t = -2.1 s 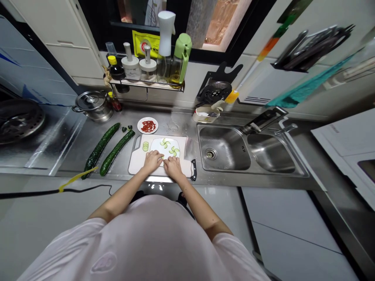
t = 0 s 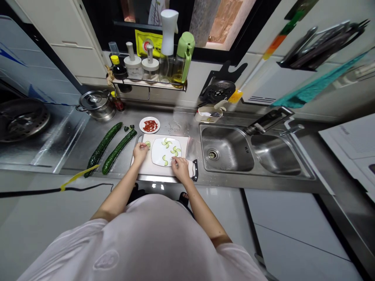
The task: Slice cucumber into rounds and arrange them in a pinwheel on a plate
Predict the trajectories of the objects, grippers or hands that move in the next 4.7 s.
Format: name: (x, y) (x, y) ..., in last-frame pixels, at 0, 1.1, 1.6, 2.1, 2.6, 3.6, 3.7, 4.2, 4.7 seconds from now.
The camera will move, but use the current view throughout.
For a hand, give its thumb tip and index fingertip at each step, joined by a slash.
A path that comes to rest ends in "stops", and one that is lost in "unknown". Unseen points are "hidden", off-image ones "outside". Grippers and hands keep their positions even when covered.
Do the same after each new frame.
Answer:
right hand: (173, 161)/(172, 158) (167, 147)/(166, 149) (168, 147)/(166, 149) (167, 150)/(165, 151) (166, 150)/(165, 151) (166, 150)/(167, 153) (166, 150)/(166, 153) (168, 149)/(167, 149) (170, 151)/(168, 152)

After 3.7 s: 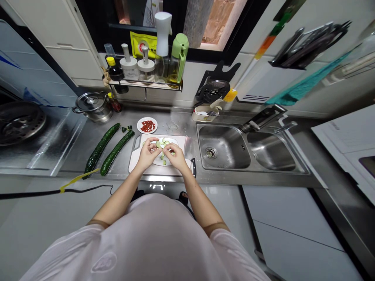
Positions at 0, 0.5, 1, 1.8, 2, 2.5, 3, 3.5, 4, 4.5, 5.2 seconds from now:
thin cucumber slice: (159, 145) (160, 146) (162, 153) (163, 158) stops
left hand: (163, 150)/(158, 141) (161, 148)/(157, 143) (161, 154)/(158, 152) (160, 159)/(160, 160) (160, 159)/(159, 160) (158, 162)/(162, 160) (159, 163)/(164, 161) (159, 163)/(164, 161) (159, 163)/(164, 162) (160, 164)/(164, 161) (156, 158)/(159, 156)
right hand: (163, 149)/(164, 152) (165, 148)/(164, 148) (167, 151)/(165, 151) (167, 156)/(165, 157) (166, 157)/(166, 157) (168, 157)/(167, 157) (168, 158)/(168, 158) (167, 158)/(168, 158) (167, 159)/(167, 159) (166, 160)/(167, 159) (171, 159)/(169, 157)

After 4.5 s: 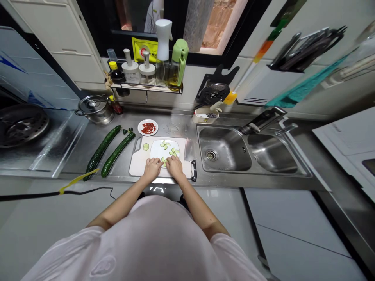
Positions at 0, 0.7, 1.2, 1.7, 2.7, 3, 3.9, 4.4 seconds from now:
thin cucumber slice: (146, 146) (146, 146) (146, 146) (145, 146) (154, 146) (159, 145) stops
left hand: (160, 166)/(165, 163) (156, 160)/(160, 158) (144, 149)/(142, 147) (145, 149)/(143, 148) (154, 146)/(153, 143) (160, 148)/(158, 144) (154, 142)/(159, 146) (158, 144)/(158, 142)
right hand: (167, 162)/(167, 161) (171, 161)/(170, 159) (172, 161)/(170, 160) (175, 162)/(172, 160) (169, 152)/(167, 150) (162, 147)/(161, 145) (162, 144)/(161, 147) (161, 146)/(159, 148)

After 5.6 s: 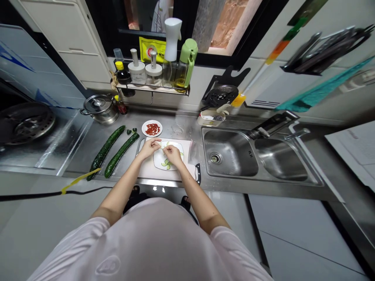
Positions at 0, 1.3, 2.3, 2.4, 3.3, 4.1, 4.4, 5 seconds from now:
thin cucumber slice: (162, 147) (160, 149) (159, 150) (159, 150) (159, 150) (159, 150) (159, 151) (160, 155)
left hand: (161, 147)/(161, 141) (158, 150)/(160, 148) (158, 151)/(160, 149) (158, 151)/(160, 149) (158, 151)/(160, 148) (159, 151)/(160, 149) (159, 151)/(160, 149) (151, 148)/(150, 144)
right hand: (164, 149)/(164, 151) (162, 155)/(162, 153) (161, 156)/(160, 154) (161, 156)/(160, 154) (161, 156)/(161, 155) (161, 156)/(161, 154) (162, 156)/(160, 154) (166, 156)/(165, 153)

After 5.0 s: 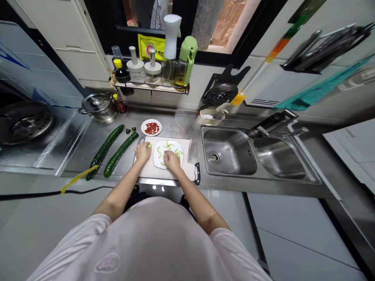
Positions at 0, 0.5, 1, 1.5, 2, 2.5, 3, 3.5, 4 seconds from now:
thin cucumber slice: (149, 146) (149, 145) (152, 146) (162, 148) stops
left hand: (150, 147)/(150, 143) (148, 148)/(147, 146) (151, 146)/(151, 143) (163, 151)/(161, 145) (159, 145)/(166, 157) (160, 150)/(158, 148) (162, 151)/(157, 148) (161, 150)/(156, 146) (158, 149)/(157, 147)
right hand: (166, 155)/(164, 152) (170, 157)/(168, 154) (171, 156)/(169, 152) (165, 148)/(163, 148) stops

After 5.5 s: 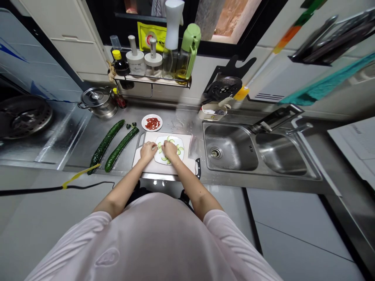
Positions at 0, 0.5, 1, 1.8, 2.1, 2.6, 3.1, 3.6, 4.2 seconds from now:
left hand: (157, 148)/(157, 147) (158, 148)/(157, 147) (158, 150)/(160, 149) (158, 151)/(160, 150) (158, 151)/(160, 150) (159, 150)/(160, 151) (158, 150)/(160, 150) (158, 148)/(160, 148) (151, 135)/(152, 133)
right hand: (163, 145)/(165, 145) (162, 146)/(163, 145) (163, 146)/(164, 145) (165, 147)/(166, 146) (166, 146)/(166, 146) (169, 148)/(168, 149) (176, 150)/(175, 151) stops

